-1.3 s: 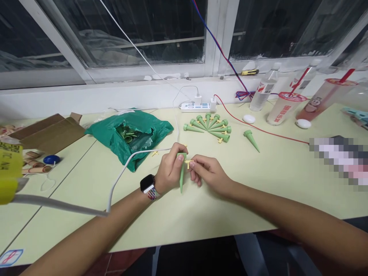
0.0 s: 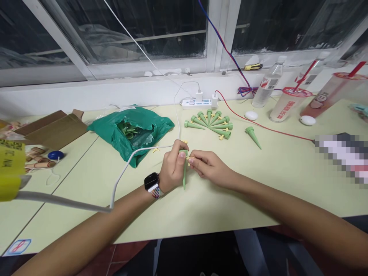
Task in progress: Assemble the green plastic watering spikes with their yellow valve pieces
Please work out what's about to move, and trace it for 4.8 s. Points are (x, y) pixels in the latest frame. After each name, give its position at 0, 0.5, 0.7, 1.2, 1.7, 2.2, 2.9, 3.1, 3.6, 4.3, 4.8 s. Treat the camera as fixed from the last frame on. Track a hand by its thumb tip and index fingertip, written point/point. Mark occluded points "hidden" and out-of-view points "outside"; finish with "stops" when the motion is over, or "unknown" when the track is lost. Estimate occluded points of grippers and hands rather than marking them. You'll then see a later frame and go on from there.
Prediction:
green plastic watering spike: (185, 169) (175, 155) (167, 148) (169, 151) (175, 155) (177, 158) (182, 150) (182, 149) (189, 154) stops
yellow cross-shaped valve: (189, 158) (179, 146) (170, 139) (173, 142) (180, 149) (183, 153) (188, 151) (189, 149) (193, 147) (192, 149) (194, 150)
left hand: (184, 151)/(189, 153) (172, 137)/(177, 140) (162, 131)/(167, 134) (167, 133)/(171, 136) (175, 140)/(180, 142) (180, 143)/(184, 146) (193, 153)/(189, 146) (195, 152)/(189, 144) (197, 149)/(198, 152) (196, 151)/(197, 155) (199, 154)/(198, 157)
right hand: (187, 159)/(195, 169) (202, 145)/(201, 147) (194, 155)/(187, 144) (197, 152)/(188, 148) (194, 155)/(191, 155) (195, 155)/(192, 157) (190, 149)/(193, 151) (190, 150)/(193, 150) (199, 147)/(195, 148) (198, 149)/(193, 149) (199, 143)/(206, 158)

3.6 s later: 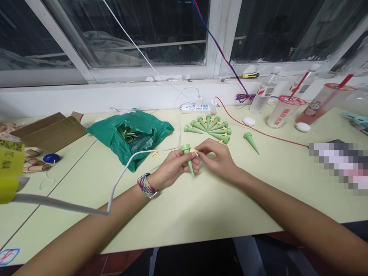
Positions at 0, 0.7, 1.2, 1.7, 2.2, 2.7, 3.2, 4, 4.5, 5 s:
left hand: (197, 154)/(198, 157) (196, 156)/(196, 160) (199, 158)/(198, 162) (201, 161)/(198, 165) (199, 159)/(200, 162) (198, 159)/(196, 165) (197, 159)/(198, 167) (195, 157)/(193, 166) (195, 159)/(193, 169) (194, 161)/(189, 172)
right hand: (199, 152)/(195, 152) (198, 154)/(193, 154) (199, 148)/(206, 163) (197, 153)/(204, 164) (196, 154)/(203, 159) (196, 154)/(199, 159) (195, 153)/(200, 162) (194, 156)/(196, 163) (195, 154)/(197, 166) (195, 159)/(200, 165)

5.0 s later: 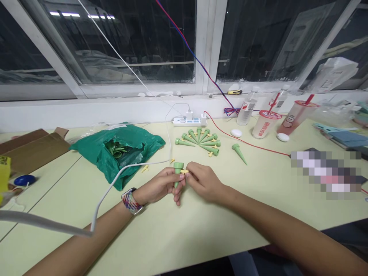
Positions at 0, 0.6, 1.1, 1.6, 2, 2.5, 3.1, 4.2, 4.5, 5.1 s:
green plastic watering spike: (178, 173) (178, 174) (180, 173) (180, 177) (181, 173) (180, 172) (187, 188) (181, 169) (180, 170) (183, 165)
yellow cross-shaped valve: (184, 171) (185, 170) (185, 172) (185, 171) (186, 172) (185, 172) (189, 179) (187, 170) (186, 170) (188, 164)
left hand: (186, 176)/(181, 188) (187, 173)/(184, 183) (189, 177)/(184, 188) (189, 176)/(186, 184) (186, 177)/(184, 187) (190, 176)/(179, 190) (184, 184)/(181, 191) (188, 176)/(181, 187) (188, 174)/(183, 185) (185, 167)/(187, 175)
right hand: (187, 174)/(192, 180) (188, 172)/(190, 176) (187, 170)/(193, 178) (189, 172)/(192, 177) (188, 175)/(190, 178) (187, 168)/(194, 179) (189, 178)/(204, 178) (189, 173)/(191, 179) (188, 168)/(192, 179) (189, 161)/(193, 171)

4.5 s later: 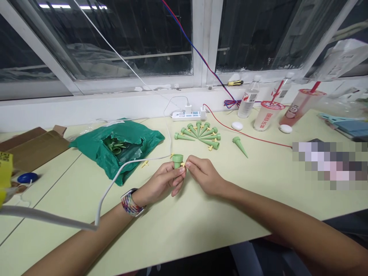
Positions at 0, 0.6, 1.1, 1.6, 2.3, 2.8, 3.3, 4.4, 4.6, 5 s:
green plastic watering spike: (177, 164) (181, 159) (183, 166) (183, 163) (189, 155) (199, 150) (202, 147) stops
yellow cross-shaped valve: (183, 164) (186, 158) (187, 160) (188, 158) (192, 162) (196, 155) stops
green plastic watering spike: (239, 145) (239, 145) (239, 145) (239, 145) (239, 145) (239, 145) (239, 145) (223, 139) (217, 136) (203, 147)
left hand: (187, 168)/(182, 179) (184, 161)/(186, 169) (186, 162)/(188, 177) (188, 164)/(188, 175) (180, 159)/(177, 166) (184, 166)/(182, 169) (184, 166)/(183, 170) (182, 165)/(184, 160) (181, 166)/(183, 157) (183, 165)/(185, 163)
right hand: (187, 162)/(191, 173) (187, 155)/(192, 165) (190, 160)/(196, 168) (189, 158)/(197, 166) (194, 159)/(191, 152) (198, 156)/(204, 154) (201, 152)/(206, 148) (225, 134)/(225, 133) (219, 134)/(220, 134) (203, 142)/(207, 144)

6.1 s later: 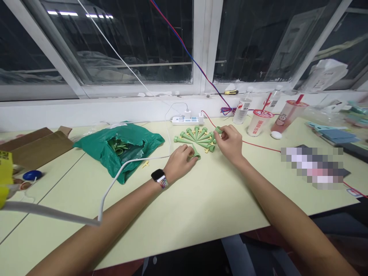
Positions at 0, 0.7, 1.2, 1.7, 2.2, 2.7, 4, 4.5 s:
green plastic watering spike: (195, 154) (201, 150) stops
yellow cross-shaped valve: hidden (206, 151) (206, 150) (202, 152) (198, 154) stops
green plastic watering spike: (219, 133) (216, 134) (214, 136) (192, 145) (155, 150) (167, 169) (139, 154) (158, 167)
left hand: (196, 157)/(194, 157) (202, 156)/(200, 155) (201, 156)/(201, 152) (195, 150)/(196, 137) (162, 144)/(163, 139) (175, 159)/(179, 160) (143, 142)/(150, 143) (162, 154)/(174, 156)
right hand: (216, 132)/(219, 135) (214, 134)/(216, 137) (212, 136)/(214, 139) (195, 150)/(193, 148) (179, 167)/(167, 157) (184, 169)/(180, 171) (152, 166)/(149, 167) (179, 169)/(183, 169)

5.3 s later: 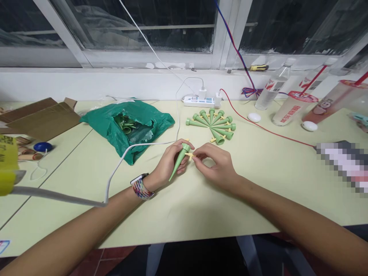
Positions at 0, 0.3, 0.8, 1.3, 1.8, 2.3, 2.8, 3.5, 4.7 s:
green plastic watering spike: (181, 159) (182, 160) (184, 156) (181, 163) (176, 178) (177, 179) (176, 176) (190, 154) (160, 134)
yellow cross-shaped valve: (190, 156) (190, 157) (190, 156) (190, 158) (183, 170) (181, 172) (182, 169) (196, 149) (165, 129)
left hand: (186, 144)/(192, 148) (188, 145)/(193, 149) (188, 145)/(192, 150) (178, 135)/(191, 141) (179, 142)/(197, 149) (181, 144)/(197, 151) (183, 141)/(198, 149) (193, 148)/(194, 137) (163, 126)/(164, 123)
right hand: (198, 157)/(194, 161) (198, 159)/(193, 163) (198, 161)/(191, 164) (198, 161)/(193, 165) (191, 174)/(183, 179) (190, 174)/(183, 181) (188, 173)/(188, 179) (195, 152)/(197, 148) (186, 160)/(182, 143)

